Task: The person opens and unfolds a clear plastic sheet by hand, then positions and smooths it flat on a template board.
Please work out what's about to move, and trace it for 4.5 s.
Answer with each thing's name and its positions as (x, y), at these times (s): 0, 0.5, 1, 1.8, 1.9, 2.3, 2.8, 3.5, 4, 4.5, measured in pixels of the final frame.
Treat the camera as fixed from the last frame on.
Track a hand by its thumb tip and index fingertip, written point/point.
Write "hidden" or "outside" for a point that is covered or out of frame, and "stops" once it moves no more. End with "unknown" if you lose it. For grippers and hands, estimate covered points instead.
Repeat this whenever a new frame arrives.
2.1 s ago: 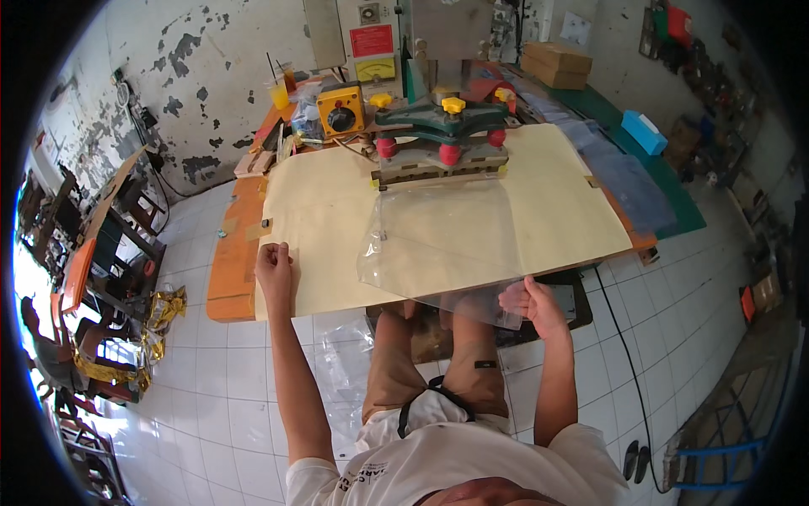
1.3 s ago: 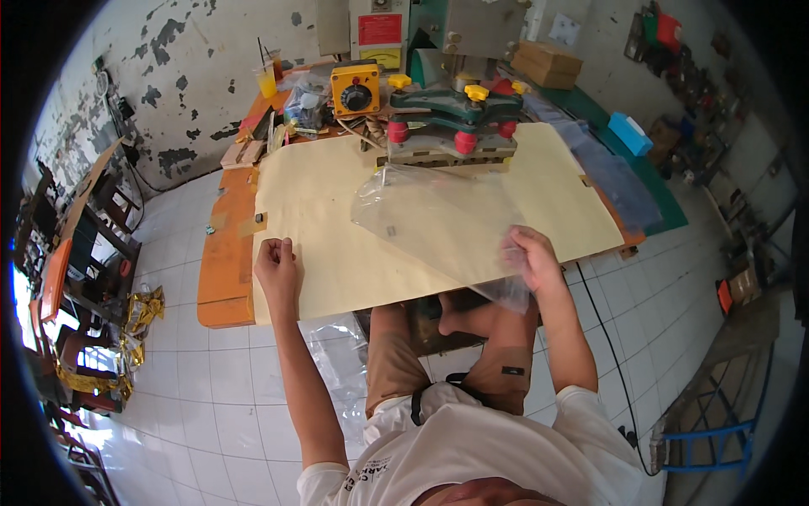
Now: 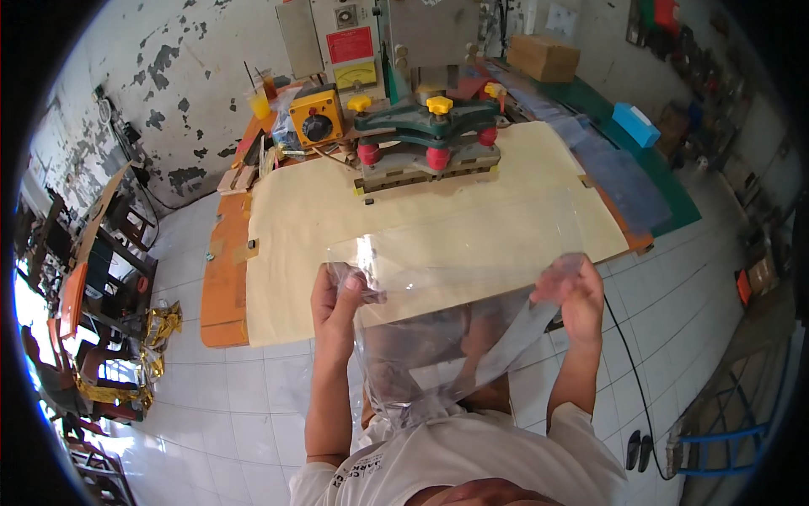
clear plastic bag: (455, 304) (434, 289) (445, 291) (452, 228) (453, 228) (514, 191) (540, 213) (524, 250) (549, 274) (583, 292)
left hand: (354, 276)/(359, 265) (322, 271)/(332, 269) (353, 276)/(357, 269) (395, 250)/(343, 209) (407, 253)/(365, 210) (435, 253)/(443, 231) (525, 226)/(516, 224) (503, 257)/(504, 245) (573, 412)/(580, 394) (507, 261)/(504, 247)
right hand: (566, 282)/(553, 264) (571, 237)/(557, 232) (578, 234)/(581, 222) (472, 191)/(456, 164) (477, 201)/(461, 173) (550, 201)/(552, 170) (559, 201)/(562, 195) (557, 302)/(552, 283) (526, 219)/(526, 198) (548, 245)/(547, 195)

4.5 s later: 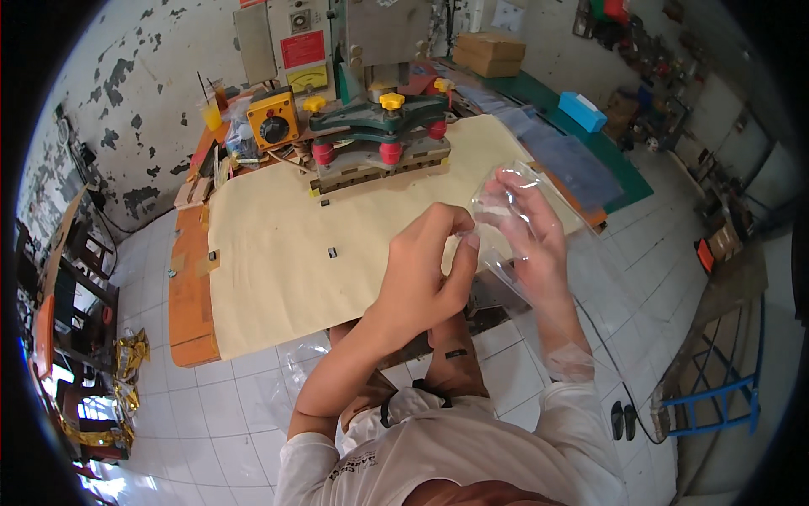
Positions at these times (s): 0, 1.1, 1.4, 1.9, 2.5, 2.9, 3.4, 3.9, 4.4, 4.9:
clear plastic bag: (544, 259) (511, 269) (488, 285) (476, 288) (473, 285) (476, 263) (473, 276) (465, 290) (472, 308) (483, 304)
left hand: (467, 238)/(463, 226) (463, 293)/(455, 281) (448, 311)/(455, 303) (446, 325)/(450, 321) (441, 317)/(433, 308) (422, 286)/(416, 285) (445, 295)/(439, 289) (465, 335)/(450, 230) (486, 199)/(508, 212) (533, 187)/(527, 208)
right hand: (504, 220)/(499, 174) (526, 233)/(495, 238) (490, 263)/(475, 272) (466, 280)/(454, 248) (458, 304)/(462, 225) (481, 258)/(460, 212) (470, 310)/(445, 270) (457, 329)/(429, 300) (473, 349)/(452, 270) (523, 317)/(499, 242)

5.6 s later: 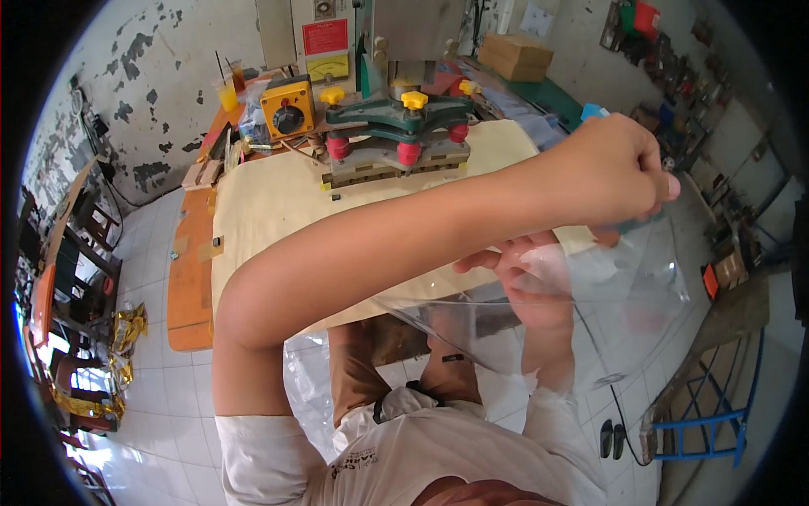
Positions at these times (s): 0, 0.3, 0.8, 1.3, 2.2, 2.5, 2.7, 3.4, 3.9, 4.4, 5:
clear plastic bag: (544, 291) (561, 268) (556, 267) (572, 251) (533, 298) (542, 297) (547, 295) (520, 292) (555, 255) (420, 171) (377, 158)
left hand: (667, 179)/(645, 193) (577, 129)/(544, 130) (409, 211)/(396, 160) (506, 215)/(501, 166) (515, 226)/(522, 196) (503, 210)/(509, 192) (494, 202)/(499, 181) (466, 189)/(490, 174) (505, 129)/(525, 128) outside (207, 24)/(223, 11)
right hand: (510, 284)/(493, 199) (581, 267)/(564, 190) (554, 275)/(548, 214) (590, 206)/(593, 161) (558, 276)/(552, 217) (541, 267)/(554, 178) (536, 263)/(541, 170) (493, 248)/(472, 192) (545, 201)/(495, 160) (578, 220)/(504, 234) (470, 208)/(453, 187)

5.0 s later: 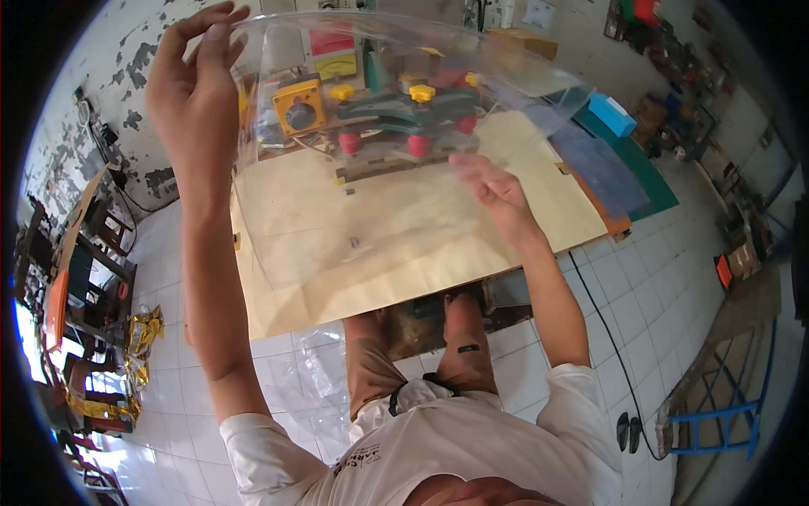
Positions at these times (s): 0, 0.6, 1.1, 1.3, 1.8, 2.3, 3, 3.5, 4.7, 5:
clear plastic bag: (386, 145) (435, 158) (469, 177) (470, 181) (469, 181) (466, 179) (443, 197) (440, 170) (437, 179) (470, 170)
left hand: (219, 27)/(233, 15) (301, 156)/(287, 125) (395, 156)/(404, 124) (399, 155)/(401, 138) (394, 148)/(381, 134) (392, 138)/(386, 130) (422, 154)/(412, 143) (430, 155)/(420, 142) (423, 154)/(416, 141) (415, 155)/(404, 139)
right hand: (479, 194)/(461, 175) (489, 87)/(491, 90) (522, 147)/(529, 171) (503, 165)/(523, 197) (532, 162)/(555, 195) (574, 169)/(571, 162) (452, 231)/(435, 217) (431, 230)/(419, 216) (455, 177)/(470, 187) (584, 178)/(576, 163)

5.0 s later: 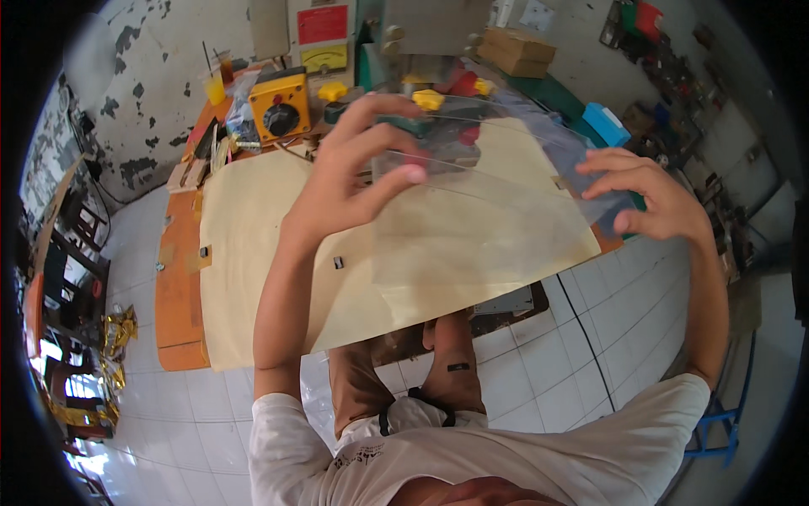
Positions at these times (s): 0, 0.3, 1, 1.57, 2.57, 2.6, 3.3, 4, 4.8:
clear plastic bag: (487, 202) (484, 202) (471, 208) (442, 175) (293, 162) (293, 161) (198, 491) hidden hidden
left hand: (425, 183)/(411, 161) (395, 162)/(370, 152) (499, 145)/(492, 104) (426, 67)/(419, 58) (124, 181)/(134, 180) (128, 193)/(139, 191) outside (306, 402)/(299, 395) (307, 333)/(306, 325)
right hand: (608, 221)/(596, 198) (598, 209)/(598, 183) (548, 161)/(548, 150) (623, 117)/(606, 89) (523, 275)/(508, 143) (523, 282)/(509, 145) (464, 237)/(450, 220) (462, 249)/(451, 231) (460, 251)/(450, 240)

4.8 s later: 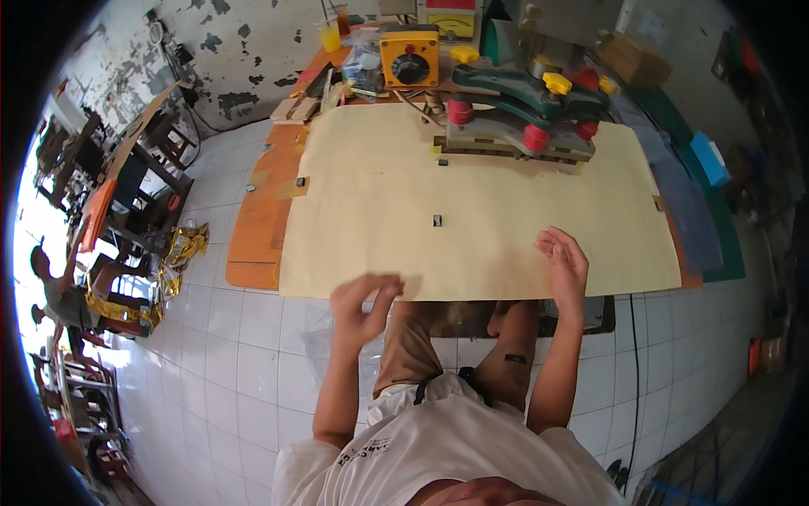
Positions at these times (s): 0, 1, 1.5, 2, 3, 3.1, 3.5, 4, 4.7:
left hand: (395, 278)/(396, 270) (378, 163)/(359, 157) (376, 160)/(359, 164) (373, 161)/(357, 164) (372, 161)/(358, 163) (374, 161)/(361, 163) stops
right hand: (560, 243)/(552, 230) (688, 209)/(699, 210) (708, 247)/(717, 259) (709, 270)/(706, 280) (700, 252)/(708, 239) (702, 254)/(708, 237) (702, 253)/(710, 236) (705, 254)/(710, 257) (708, 256)/(714, 259)

